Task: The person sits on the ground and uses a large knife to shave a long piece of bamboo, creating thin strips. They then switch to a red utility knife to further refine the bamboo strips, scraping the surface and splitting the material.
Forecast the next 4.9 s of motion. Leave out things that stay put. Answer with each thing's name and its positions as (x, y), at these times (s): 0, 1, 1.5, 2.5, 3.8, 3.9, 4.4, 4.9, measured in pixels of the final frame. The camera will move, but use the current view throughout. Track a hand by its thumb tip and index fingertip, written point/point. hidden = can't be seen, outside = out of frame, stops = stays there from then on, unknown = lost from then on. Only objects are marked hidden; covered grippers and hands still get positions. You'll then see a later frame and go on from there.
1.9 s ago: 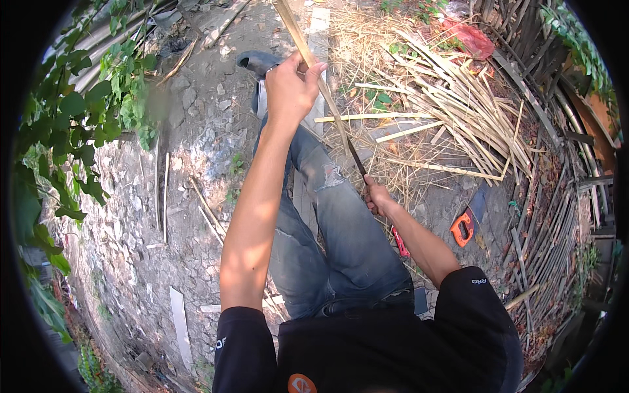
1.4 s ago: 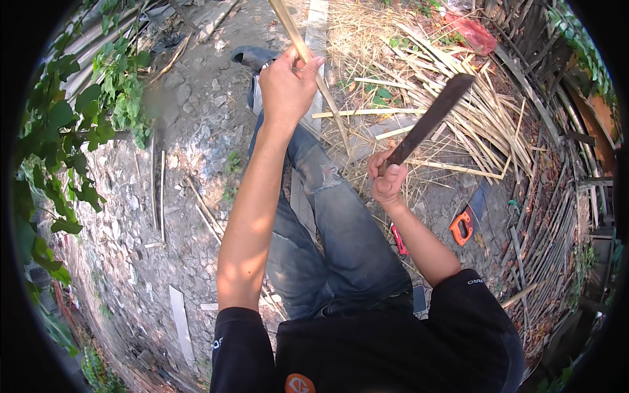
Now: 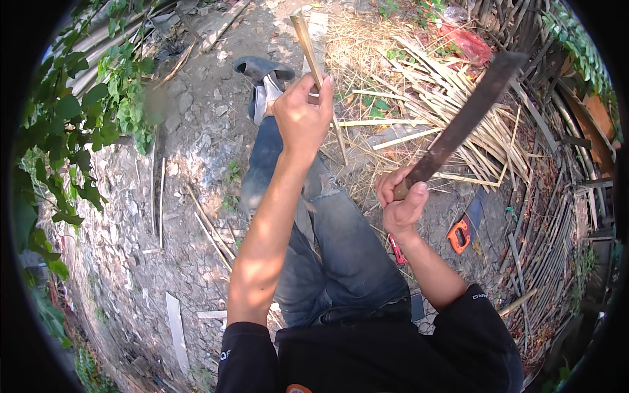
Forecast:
long bamboo strip: (323, 90) (314, 96) (302, 104) (307, 111) (335, 80) (340, 78) (337, 78) (322, 84)
large dark-bladed knife: (454, 135) (382, 89) (389, 127) (362, 196) (402, 122) (477, 105) (463, 96) (435, 106)
left hand: (329, 81)/(324, 79) (315, 87)/(313, 81) (304, 92)/(299, 85) (310, 99)/(309, 97) (331, 34)/(335, 52) (337, 29)/(340, 46) (335, 31)/(337, 49) (310, 34)/(317, 56)
right hand: (422, 184)/(394, 178) (391, 140)/(374, 163) (394, 161)/(381, 179) (369, 207)/(364, 226) (414, 154)/(394, 177) (475, 146)/(437, 155) (451, 147)/(415, 156) (436, 150)/(409, 165)

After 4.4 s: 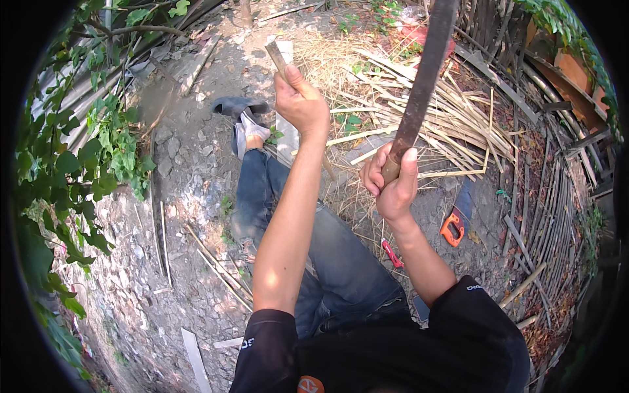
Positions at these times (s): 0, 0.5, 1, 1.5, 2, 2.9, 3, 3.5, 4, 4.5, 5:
long bamboo strip: (301, 106) (289, 114) (292, 111) (288, 117) (274, 124) (270, 137) (272, 135) (272, 137) (275, 133) (265, 138) (262, 135)
large dark-bladed knife: (418, 98) (398, 113) (373, 133) (351, 180) (352, 178) (346, 193) (351, 197) (357, 196) (353, 192) (354, 195) (357, 202)
left hand: (290, 65)/(298, 79) (269, 72)/(282, 88) (274, 68)/(288, 86) (269, 66)/(282, 84) (246, 86)/(264, 98) (233, 99)/(252, 109) (233, 99)/(252, 110) (231, 104)/(256, 114) (242, 92)/(264, 103) (233, 99)/(254, 111) (229, 97)/(249, 108)
right hand: (414, 149)/(383, 164) (406, 155)/(383, 173) (384, 168)/(374, 185) (363, 192)/(362, 211) (361, 195)/(361, 215) (351, 200)/(352, 219) (352, 202)/(352, 222) (364, 200)/(371, 218) (360, 192)/(356, 211) (362, 198)/(360, 217) (362, 210)/(363, 229)

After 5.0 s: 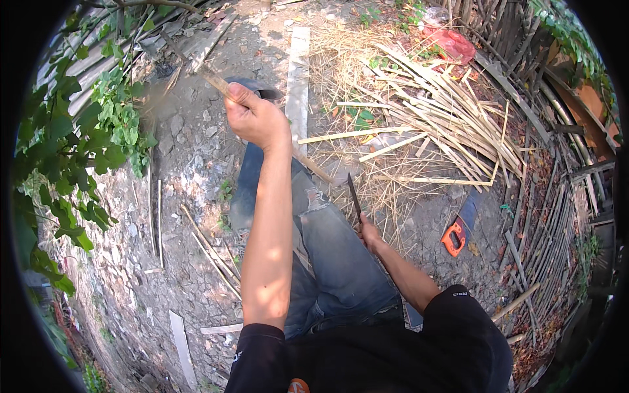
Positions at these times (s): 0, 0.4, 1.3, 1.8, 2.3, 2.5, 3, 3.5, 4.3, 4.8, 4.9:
long bamboo strip: (264, 127) (270, 113) (261, 127) (258, 129) (259, 130) (256, 133) (258, 133) (259, 132) (263, 131) (264, 131) (258, 135)
large dark-bladed knife: (356, 201) (359, 174) (346, 199) (346, 195) (330, 171) (344, 172) (353, 192) (356, 192) (329, 173) (326, 166) (344, 170)
left hand: (231, 83)/(252, 97) (239, 85)/(259, 87) (238, 94)/(232, 100) (234, 99)/(228, 108) (236, 100)/(231, 110) (233, 103)/(229, 112) (234, 103)/(230, 111) (236, 100)/(232, 110) (243, 103)/(239, 112) (242, 105)/(239, 115) (234, 109)/(232, 117)
right hand: (361, 210)/(360, 229) (366, 195)/(365, 214) (357, 210)/(351, 210) (351, 206)/(346, 205) (342, 185)/(337, 186) (357, 193)/(357, 188) (372, 209)/(368, 196) (370, 206)/(367, 194) (340, 181)/(335, 184) (333, 172)/(330, 175) (347, 174)/(345, 178)

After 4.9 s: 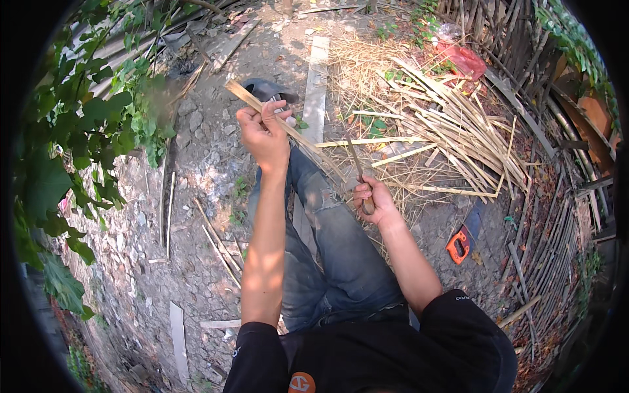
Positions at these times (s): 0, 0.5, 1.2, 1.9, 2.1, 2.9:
long bamboo strip: (286, 128) (284, 131) (281, 137) (295, 124) (296, 121) (304, 123)
large dark-bladed knife: (359, 171) (347, 138) (373, 144) (375, 139) (388, 139) (360, 144)
left hand: (266, 102)/(262, 109) (265, 110)/(267, 112) (251, 113)/(262, 118) (280, 94)/(287, 101) (281, 93)/(291, 97) (291, 93)/(303, 102)
right hand: (362, 175)/(359, 179) (337, 165)/(341, 164) (370, 167)/(369, 162) (378, 176)/(384, 156) (387, 186)/(393, 164) (372, 182)/(375, 165)

